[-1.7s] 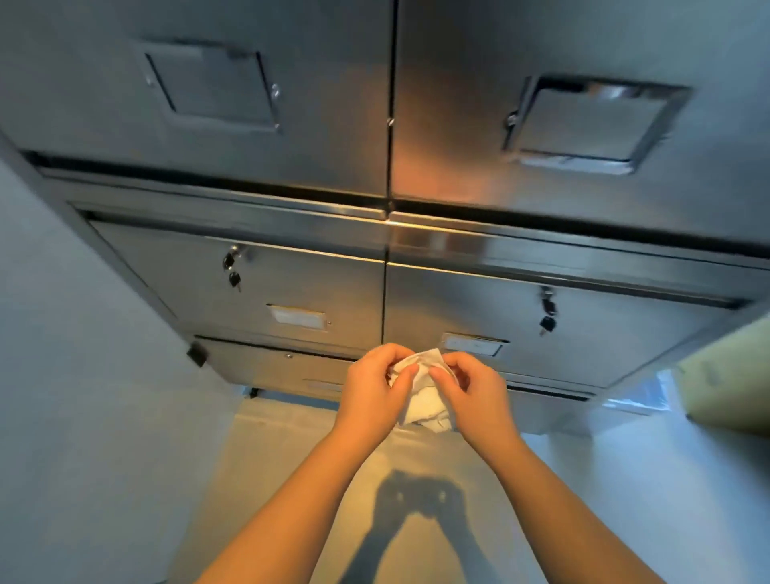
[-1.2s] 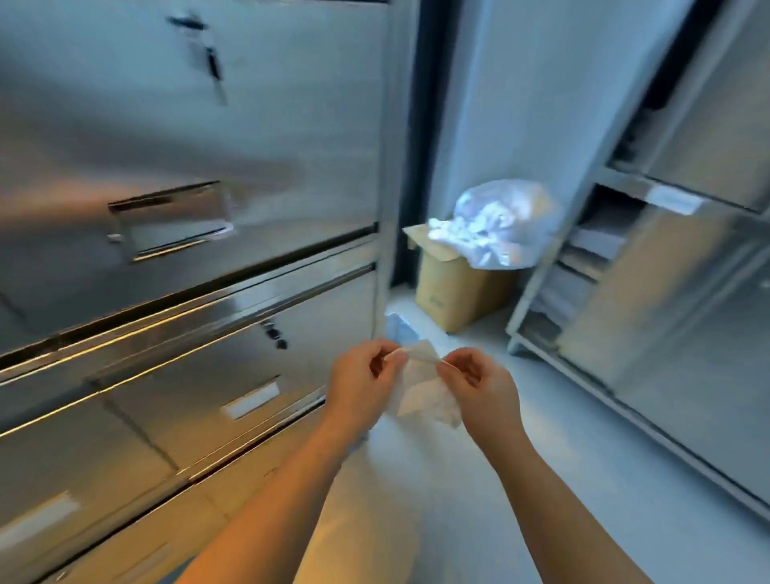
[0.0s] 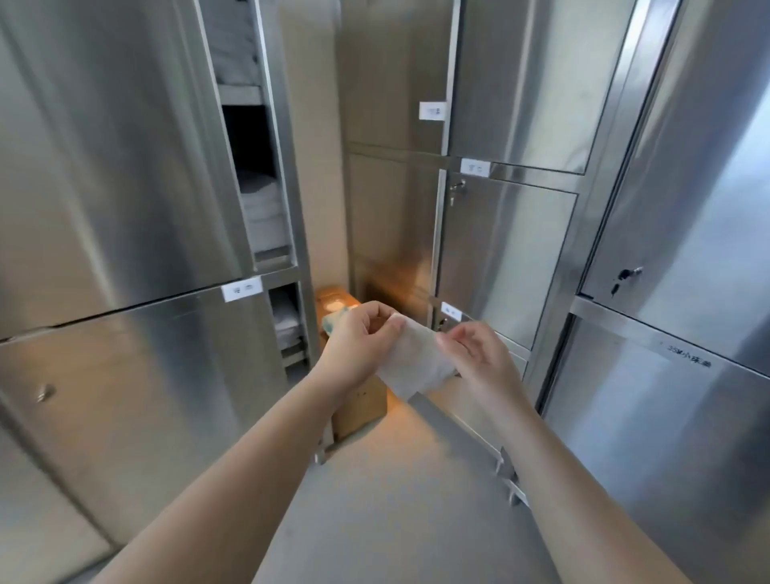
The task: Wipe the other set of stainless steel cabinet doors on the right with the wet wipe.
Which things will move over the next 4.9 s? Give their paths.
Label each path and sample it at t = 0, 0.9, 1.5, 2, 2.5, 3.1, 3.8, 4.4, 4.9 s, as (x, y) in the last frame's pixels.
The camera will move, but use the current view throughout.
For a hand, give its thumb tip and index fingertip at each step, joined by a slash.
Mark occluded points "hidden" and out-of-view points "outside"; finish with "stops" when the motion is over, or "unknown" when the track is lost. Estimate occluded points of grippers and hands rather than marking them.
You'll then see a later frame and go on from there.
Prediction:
white wet wipe: (413, 358) (600, 182) outside outside outside outside outside outside outside
left hand: (400, 316)/(403, 330) (575, 157)/(575, 159) (633, 46)/(643, 25) outside outside outside outside stops
right hand: (436, 337)/(441, 340) (620, 172)/(624, 170) outside outside outside outside outside outside outside

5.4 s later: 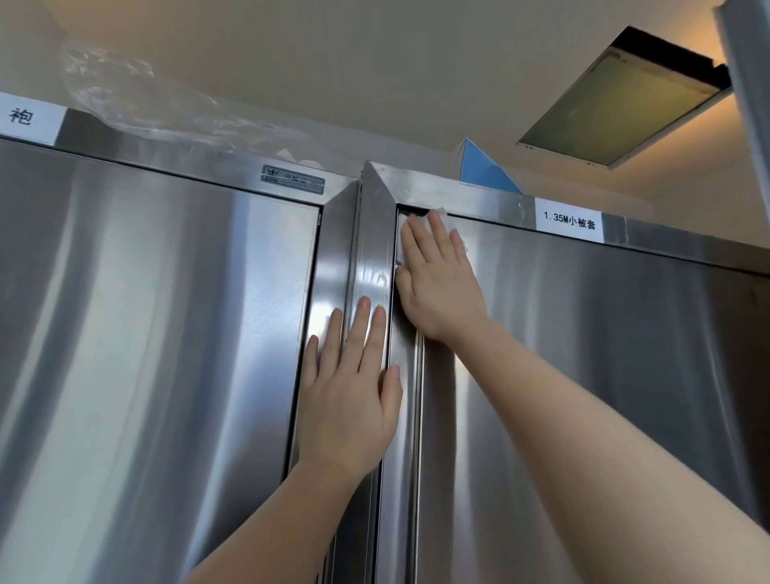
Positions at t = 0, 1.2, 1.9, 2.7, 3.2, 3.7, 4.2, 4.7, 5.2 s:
white wet wipe: (426, 234) (424, 393) (424, 491) (425, 272) (427, 367) outside (423, 418) (424, 556) outside
left hand: (387, 365)/(377, 311) (378, 363)/(374, 311) (375, 366)/(374, 311) (376, 366)/(375, 311) (376, 371)/(368, 317) (363, 572)/(352, 494) outside/(352, 519) stops
right hand: (405, 262)/(412, 220) (393, 449)/(391, 388) (391, 542)/(388, 475) (406, 306)/(411, 260) (398, 414)/(403, 360) outside (397, 464)/(400, 405) outside/(393, 527) outside

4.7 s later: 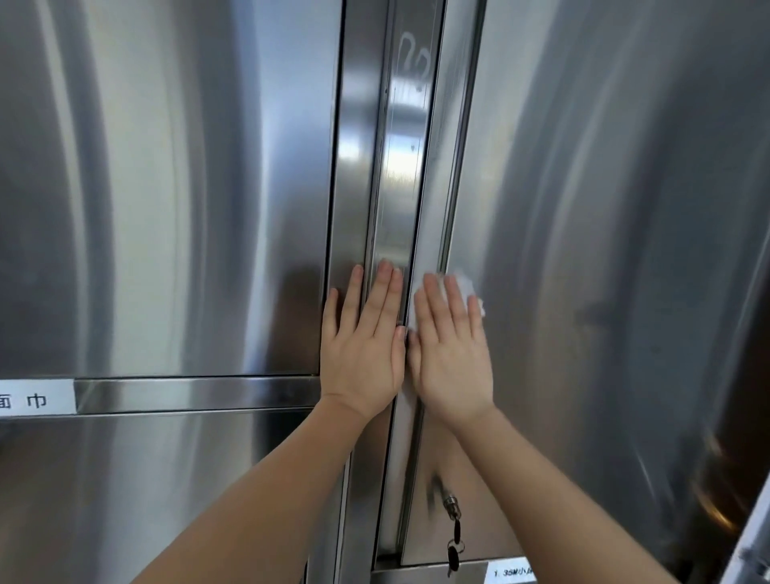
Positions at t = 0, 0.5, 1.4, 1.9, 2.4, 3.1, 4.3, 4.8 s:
white wet wipe: (448, 301) (435, 368) (428, 391) (427, 405) (432, 358) (413, 485) (412, 483) (421, 430)
right hand: (415, 326)/(423, 281) (408, 398)/(413, 350) (416, 425)/(405, 374) (420, 449)/(404, 392) (424, 406)/(414, 346) (413, 542)/(396, 470) (369, 524)/(395, 467) (382, 461)/(404, 415)

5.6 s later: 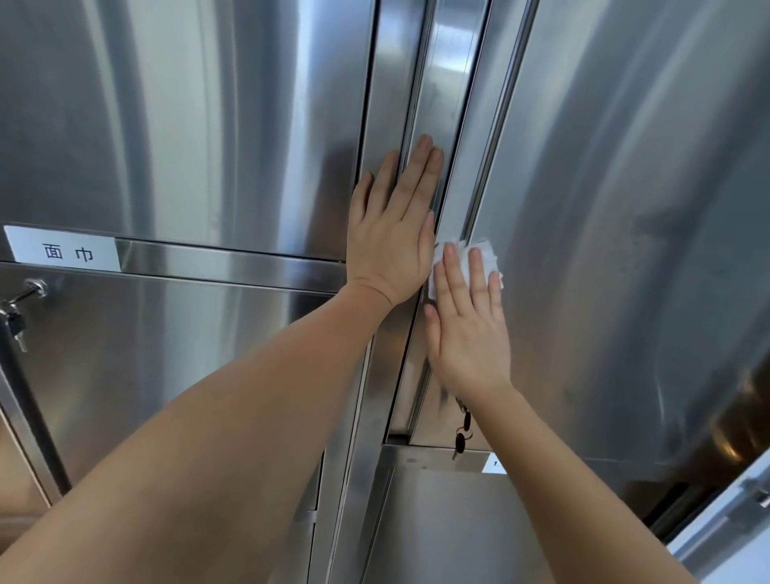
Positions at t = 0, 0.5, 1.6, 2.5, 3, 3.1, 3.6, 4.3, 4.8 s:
white wet wipe: (464, 267) (488, 191) outside (483, 192) (424, 394) (418, 415) (424, 390) (412, 438) (409, 442)
left hand: (423, 214)/(427, 153) (426, 214)/(433, 151) (422, 211)/(432, 146) (426, 211)/(429, 154) (387, 349)/(385, 305) (382, 385)/(380, 345) (390, 402)/(387, 364) (390, 403)/(387, 366) (376, 439)/(373, 405)
right hand: (434, 302)/(440, 257) (454, 230)/(461, 175) outside (446, 241)/(462, 185) (389, 435)/(409, 386) (383, 457)/(402, 409) (398, 435)/(409, 383) (389, 480)/(400, 424) (396, 479)/(401, 439)

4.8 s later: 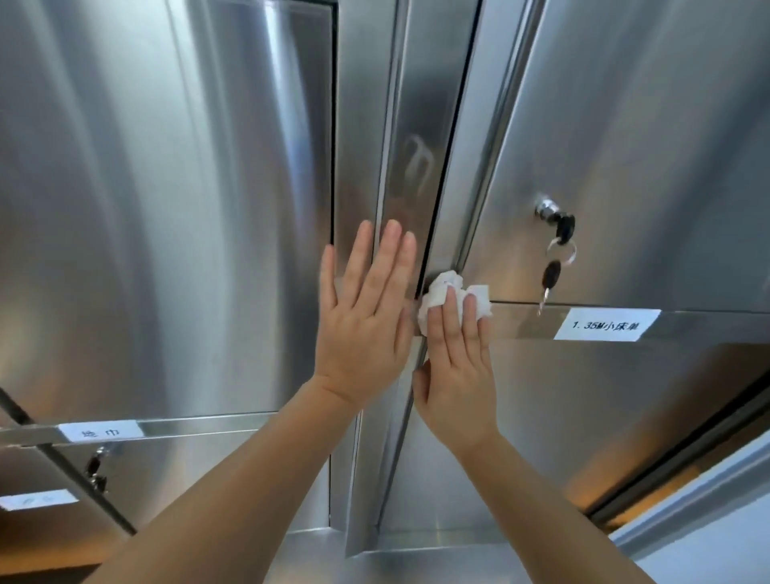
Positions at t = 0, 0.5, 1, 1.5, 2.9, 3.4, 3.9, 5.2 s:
white wet wipe: (452, 302) (425, 385) (421, 380) (428, 351) (422, 368) (433, 315) (405, 422) (428, 337)
left hand: (405, 289)/(400, 231) (392, 397)/(383, 363) (390, 402)/(383, 369) (390, 400)/(382, 364) (392, 398)/(381, 362) (391, 398)/(382, 365) (391, 399)/(382, 365) (377, 430)/(369, 400)
right hand: (434, 356)/(442, 293) (413, 419)/(409, 379) (399, 415)/(397, 381) (405, 389)/(408, 350) (395, 404)/(402, 367) (415, 343)/(419, 303) (391, 454)/(392, 419) (411, 371)/(411, 334)

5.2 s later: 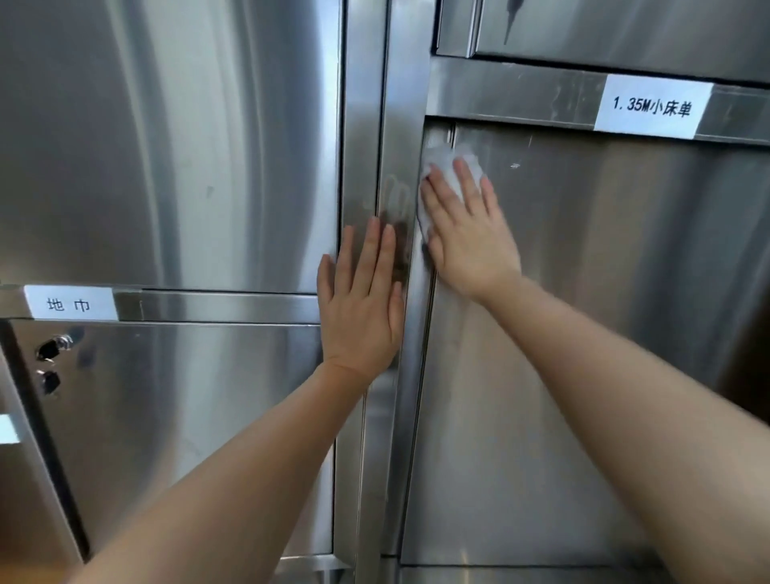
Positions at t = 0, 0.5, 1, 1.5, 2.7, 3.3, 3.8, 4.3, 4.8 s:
white wet wipe: (449, 178) (423, 402) (439, 259) (414, 461) (429, 344) (402, 534) (420, 399) (407, 494) (408, 480)
left hand: (394, 282)/(383, 228) (400, 391)/(391, 347) (396, 389)/(394, 348) (390, 387)/(394, 351) (392, 390)/(396, 354) (389, 388)/(384, 349) stops
right hand: (432, 231)/(429, 184) (408, 448)/(402, 400) (423, 302)/(419, 260) (414, 509)/(398, 459) (418, 377)/(414, 336) outside/(397, 543) (404, 437)/(406, 396) (400, 536)/(394, 491) (401, 522)/(395, 477)

